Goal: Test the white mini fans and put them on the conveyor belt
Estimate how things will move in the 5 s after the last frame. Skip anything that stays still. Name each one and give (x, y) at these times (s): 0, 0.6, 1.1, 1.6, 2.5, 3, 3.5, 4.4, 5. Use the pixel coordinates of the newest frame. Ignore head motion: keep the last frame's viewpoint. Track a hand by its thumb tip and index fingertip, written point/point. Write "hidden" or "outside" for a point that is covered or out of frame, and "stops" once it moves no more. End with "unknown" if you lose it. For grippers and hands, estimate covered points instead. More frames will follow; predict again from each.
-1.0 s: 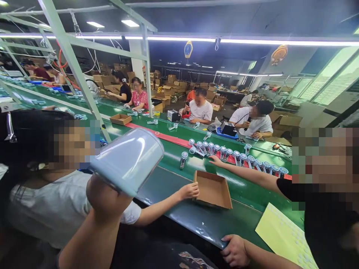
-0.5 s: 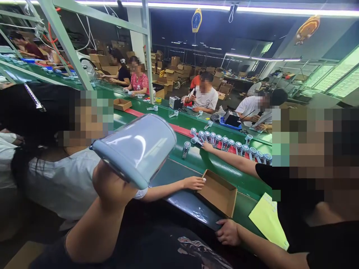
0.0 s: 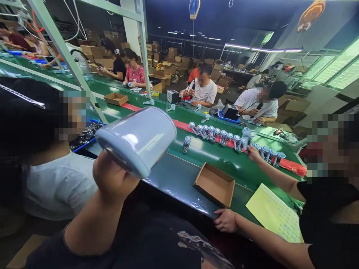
white mini fan: (135, 143) (153, 146) (162, 134) (169, 125) (198, 133) (215, 143) (214, 152) (172, 167) (175, 146)
white mini fan: hidden hidden hidden hidden hidden hidden hidden (236, 181) (227, 179)
white mini fan: (186, 144) (186, 144) (186, 144) (186, 144) (186, 144) (186, 144) (186, 144) (186, 144) (204, 135)
left hand: (142, 158)/(134, 154) (152, 155)/(151, 153) unknown
right hand: (211, 211)/(217, 222) (211, 213)/(217, 224) (212, 215)/(217, 227) (221, 229)/(213, 223) outside outside unknown

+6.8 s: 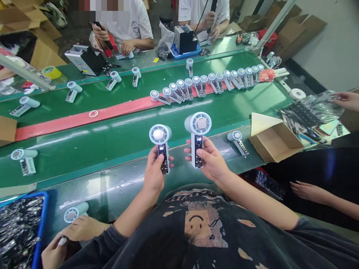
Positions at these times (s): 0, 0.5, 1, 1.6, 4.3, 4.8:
white mini fan: (198, 135) (199, 135) (196, 138) (193, 145) hidden hidden

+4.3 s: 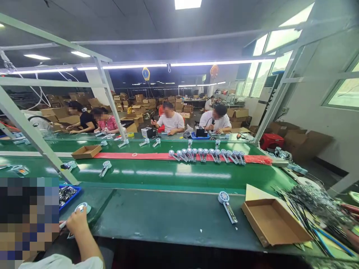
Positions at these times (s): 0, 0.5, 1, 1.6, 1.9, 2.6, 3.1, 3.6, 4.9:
white mini fan: hidden hidden (120, 207) (178, 195) (174, 197) (168, 182) (159, 169) (168, 167) (166, 170)
white mini fan: hidden hidden (260, 179) (201, 194) (196, 197) (185, 181) (172, 168) (179, 167) (176, 169)

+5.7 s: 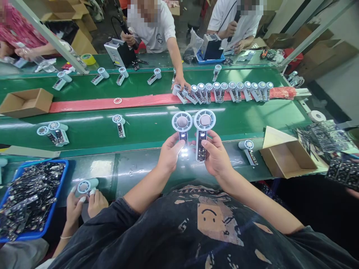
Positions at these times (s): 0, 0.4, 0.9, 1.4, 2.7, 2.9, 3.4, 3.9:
white mini fan: (182, 132) (182, 132) (182, 134) (183, 132) (172, 123) (173, 121) (172, 123) (181, 99)
white mini fan: (203, 131) (202, 131) (199, 131) (194, 131) (184, 120) (185, 118) (182, 121) (187, 97)
white mini fan: (119, 125) (119, 125) (119, 125) (119, 125) (119, 125) (119, 125) (119, 125) (142, 129)
left hand: (187, 141)/(184, 134) (187, 140)/(185, 135) (186, 141)/(182, 138) (188, 138)/(181, 137) (180, 127)/(177, 126) (180, 125)/(178, 124) (181, 127)/(175, 129) (149, 136)/(141, 133)
right hand: (200, 141)/(204, 132) (200, 141)/(205, 132) (196, 142)/(200, 134) (184, 147)/(191, 131) (183, 126)/(184, 119) (181, 128)/(184, 118) (179, 138)/(181, 120) (181, 107)/(186, 102)

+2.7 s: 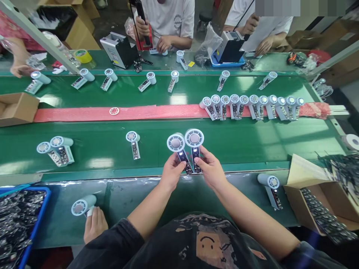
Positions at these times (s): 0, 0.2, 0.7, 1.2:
white mini fan: (179, 150) (181, 149) (180, 150) (190, 110)
white mini fan: (195, 147) (196, 145) (192, 144) (198, 108)
white mini fan: (134, 144) (134, 144) (134, 144) (142, 145)
left hand: (190, 161)/(185, 152) (191, 160)/(186, 151) (192, 160)/(182, 154) (150, 153)/(141, 150)
right hand: (193, 158)/(194, 145) (191, 162)/(195, 142) (186, 167)/(190, 143) (189, 120)/(195, 113)

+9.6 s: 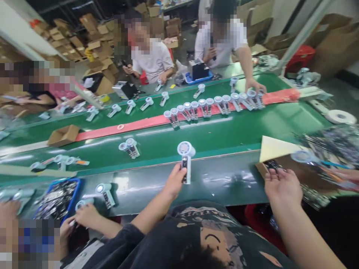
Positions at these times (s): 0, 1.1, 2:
white mini fan: (186, 158) (219, 182) (194, 157)
white mini fan: (132, 147) (142, 140) (159, 162)
left hand: (189, 167)/(189, 165) (151, 149)/(150, 147) (175, 169)/(175, 160)
right hand: (271, 169)/(271, 161) (218, 185)/(213, 183) (186, 169)/(191, 154)

